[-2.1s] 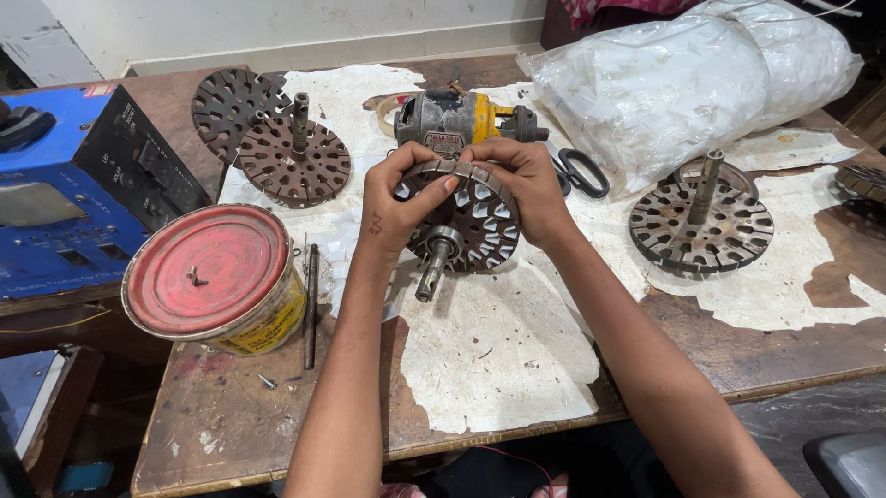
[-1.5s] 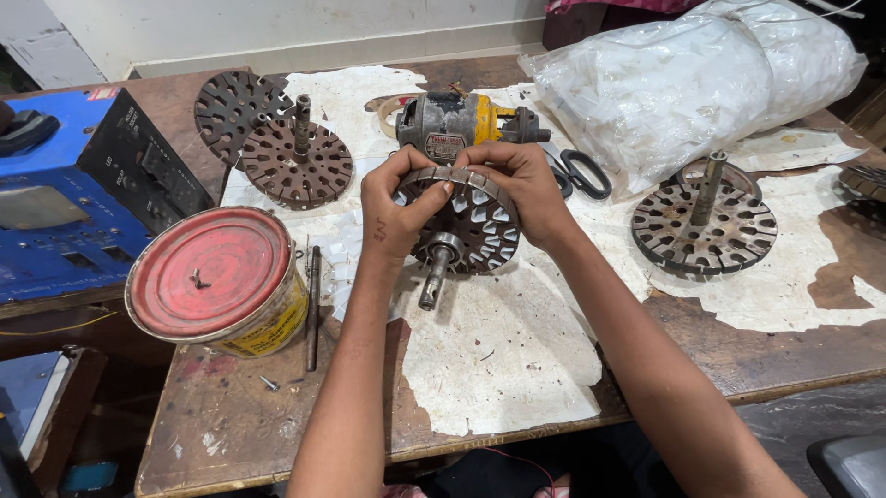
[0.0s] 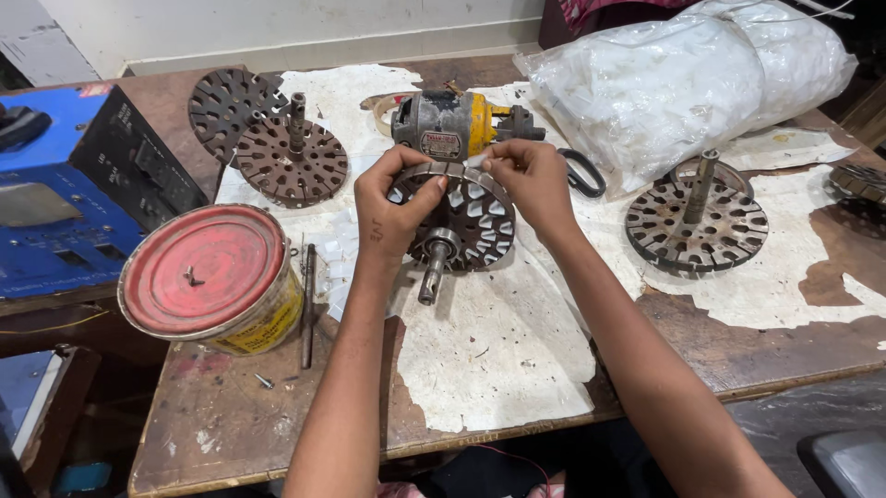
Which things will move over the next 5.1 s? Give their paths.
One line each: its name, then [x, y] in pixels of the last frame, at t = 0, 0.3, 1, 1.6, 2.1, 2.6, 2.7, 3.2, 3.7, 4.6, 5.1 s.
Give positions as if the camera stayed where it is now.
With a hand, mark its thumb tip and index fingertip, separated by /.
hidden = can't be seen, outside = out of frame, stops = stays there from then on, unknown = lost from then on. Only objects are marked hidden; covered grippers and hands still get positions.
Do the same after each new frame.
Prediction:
slotted metal stator with shaft and white inserts: [450, 221] [431, 212] [431, 210] [429, 210] [459, 211] [459, 213] [459, 213] [463, 213] [459, 215] [462, 229] [461, 227]
left hand: [438, 183]/[432, 176] [392, 167]/[387, 171] [398, 165]/[402, 133] [420, 173]/[416, 161] [447, 172]/[443, 167] [446, 175]/[443, 171] [448, 177]/[446, 170] [452, 174]/[447, 173] [455, 175]/[449, 168] [451, 179]/[444, 176] [451, 181]/[448, 171]
right hand: [487, 164]/[486, 159] [497, 183]/[498, 172] [495, 152]/[492, 154] [453, 174]/[451, 167] [477, 159]/[478, 159] [474, 165]/[474, 164] [475, 167]/[475, 164] [473, 172]/[477, 165] [467, 174]/[480, 164] [469, 180]/[477, 163] [467, 177]/[468, 168]

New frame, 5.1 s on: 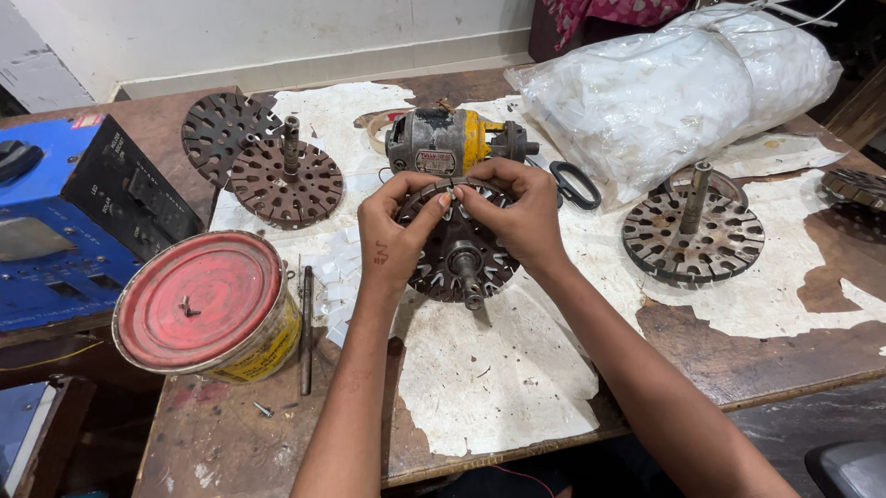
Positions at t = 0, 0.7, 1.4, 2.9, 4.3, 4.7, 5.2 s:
slotted metal stator with shaft and white inserts: [458, 242] [455, 240] [460, 240] [476, 249] [472, 244] [472, 243] [461, 236]
small white insulation piece: hidden hidden hidden hidden [497, 152] [465, 188] [480, 174]
left hand: [447, 197]/[444, 187] [443, 199]/[442, 187] [448, 197]/[445, 190] [480, 214]/[461, 207] [464, 212]/[432, 219] [465, 209]/[435, 218] [437, 193]/[421, 212]
right hand: [463, 192]/[464, 182] [463, 202]/[471, 186] [464, 200]/[478, 193] [484, 185]/[475, 198] [501, 145]/[491, 147] [479, 200]/[472, 182] [487, 163]/[478, 174]

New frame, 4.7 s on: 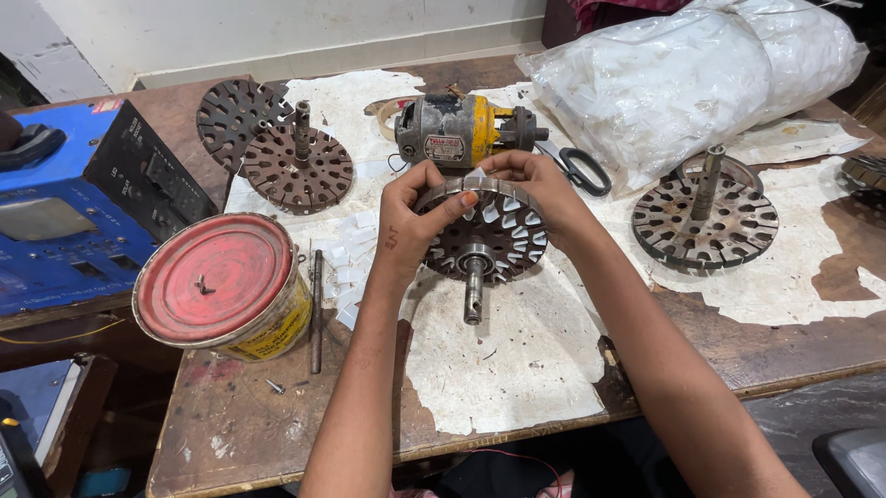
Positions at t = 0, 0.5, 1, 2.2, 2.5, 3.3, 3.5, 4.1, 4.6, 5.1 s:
slotted metal stator with shaft and white inserts: [480, 231] [470, 223] [468, 222] [461, 220] [462, 221] stops
small white insulation piece: [475, 176] [490, 162] hidden [455, 175] [455, 177] [462, 179] [461, 180] [463, 181] hidden hidden
left hand: [474, 195]/[444, 205] [445, 180]/[430, 199] [438, 178]/[421, 199] [444, 175]/[444, 174] [446, 180]/[442, 178] [456, 179]/[447, 178] [453, 186]/[447, 179] [456, 183]/[449, 183] [456, 181]/[446, 168] [457, 186]/[445, 175]
right hand: [488, 188]/[481, 171] [497, 151]/[488, 162] [484, 154]/[468, 151] [469, 177]/[468, 162] [467, 177]/[469, 170] [472, 180]/[475, 169] [470, 178]/[475, 173] [469, 181]/[483, 177] [471, 178]/[482, 179] [474, 186]/[486, 181]

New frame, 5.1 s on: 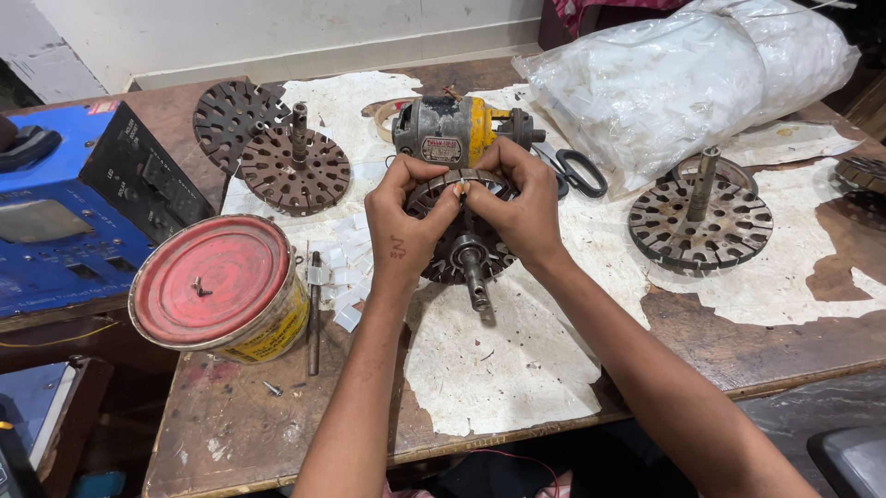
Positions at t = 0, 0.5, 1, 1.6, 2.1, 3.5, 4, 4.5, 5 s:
left hand: [455, 187]/[442, 177] [446, 201]/[447, 161] [446, 205]/[449, 167] [450, 196]/[451, 162] [459, 198]/[438, 168] [460, 204]/[433, 201] [465, 200]/[437, 200] [460, 196]/[435, 199] [462, 192]/[433, 199]
right hand: [471, 187]/[483, 183] [451, 189]/[469, 172] [455, 190]/[479, 183] [460, 185]/[482, 183] [476, 164]/[457, 176] [465, 171]/[462, 181] [470, 168]/[467, 181] stops

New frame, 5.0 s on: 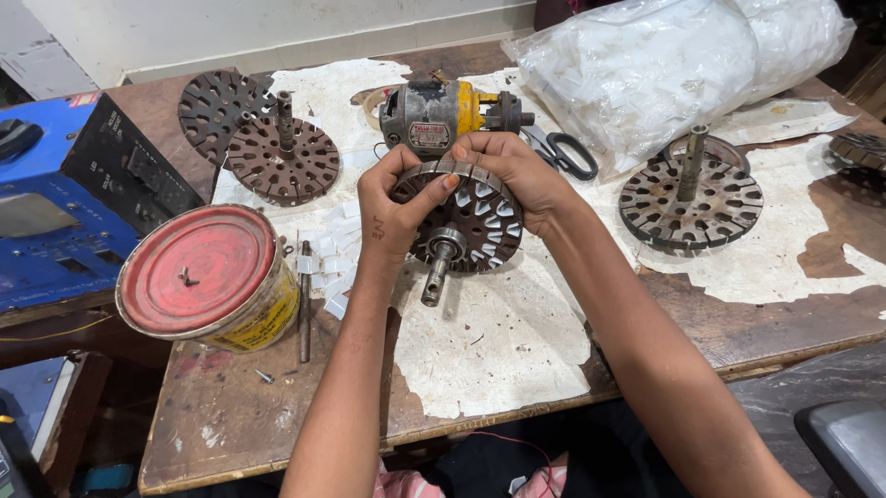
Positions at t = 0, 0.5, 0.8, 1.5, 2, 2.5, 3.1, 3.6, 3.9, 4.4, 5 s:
slotted metal stator with shaft and white inserts: [455, 219] [458, 225] [451, 228] [449, 226] [443, 222] [453, 224] [442, 213] [432, 209] [434, 203] [453, 207] [457, 208]
left hand: [453, 178]/[424, 187] [453, 200]/[425, 199] [423, 188]/[418, 177] [408, 172]/[411, 177] [414, 164]/[418, 169] [440, 187]/[420, 176] [414, 171]/[389, 184] [381, 166]/[370, 191] [379, 162]/[376, 186] [416, 166]/[426, 147] [436, 180]/[443, 159]
right hand: [459, 149]/[455, 164] [488, 143]/[468, 152] [463, 175]/[439, 166] [441, 159]/[431, 169] [446, 155]/[436, 163] [559, 91]/[551, 108] [477, 171]/[478, 164] [485, 134]/[454, 156] [459, 155]/[453, 156] [476, 151]/[471, 150] [464, 168]/[465, 154]

